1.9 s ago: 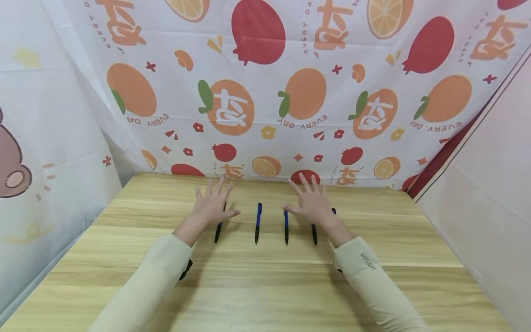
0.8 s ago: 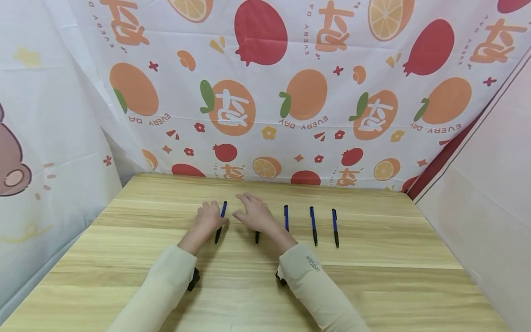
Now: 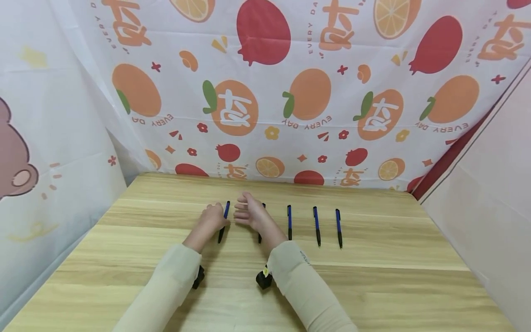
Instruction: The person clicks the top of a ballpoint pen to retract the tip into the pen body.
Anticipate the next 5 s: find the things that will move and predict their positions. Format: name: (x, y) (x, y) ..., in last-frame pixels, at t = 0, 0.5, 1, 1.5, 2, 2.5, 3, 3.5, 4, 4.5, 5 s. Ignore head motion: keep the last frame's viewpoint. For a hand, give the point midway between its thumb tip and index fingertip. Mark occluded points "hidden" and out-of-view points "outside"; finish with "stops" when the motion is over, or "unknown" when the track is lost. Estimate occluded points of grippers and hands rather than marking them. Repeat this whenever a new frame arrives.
blue and black ballpoint pen: (224, 222) (225, 221) (231, 221) (235, 221) (239, 219) (239, 220) (240, 220) (240, 219) stops
left hand: (209, 216) (211, 221) (218, 219) (222, 220) stops

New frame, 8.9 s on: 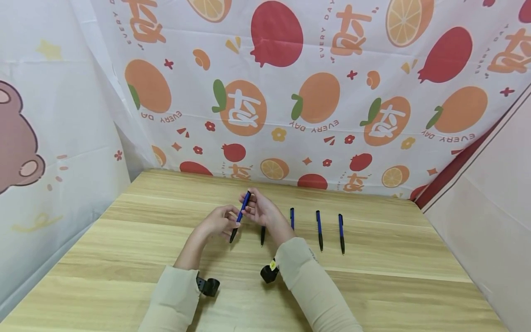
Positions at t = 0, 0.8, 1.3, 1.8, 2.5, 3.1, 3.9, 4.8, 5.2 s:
blue and black ballpoint pen: (240, 217) (239, 216) (240, 215) (240, 215) (238, 216) (234, 219) (231, 221) stops
left hand: (226, 221) (225, 220) (226, 220) (225, 220) (223, 221) (219, 224) (216, 226) (210, 226) (211, 227)
right hand: (231, 193) (229, 193) (231, 191) (229, 192) (224, 199) (220, 203) (219, 208) stops

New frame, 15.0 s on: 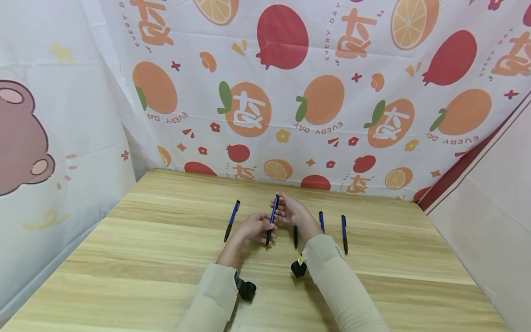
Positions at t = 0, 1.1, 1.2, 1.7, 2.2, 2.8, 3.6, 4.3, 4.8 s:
left hand: (260, 224) (259, 225) (259, 225) (257, 226) (252, 228) (252, 226) (266, 224) (283, 225) (282, 225)
right hand: (260, 198) (259, 200) (259, 200) (258, 203) (256, 207) (258, 211) (286, 207) (289, 215) (289, 213)

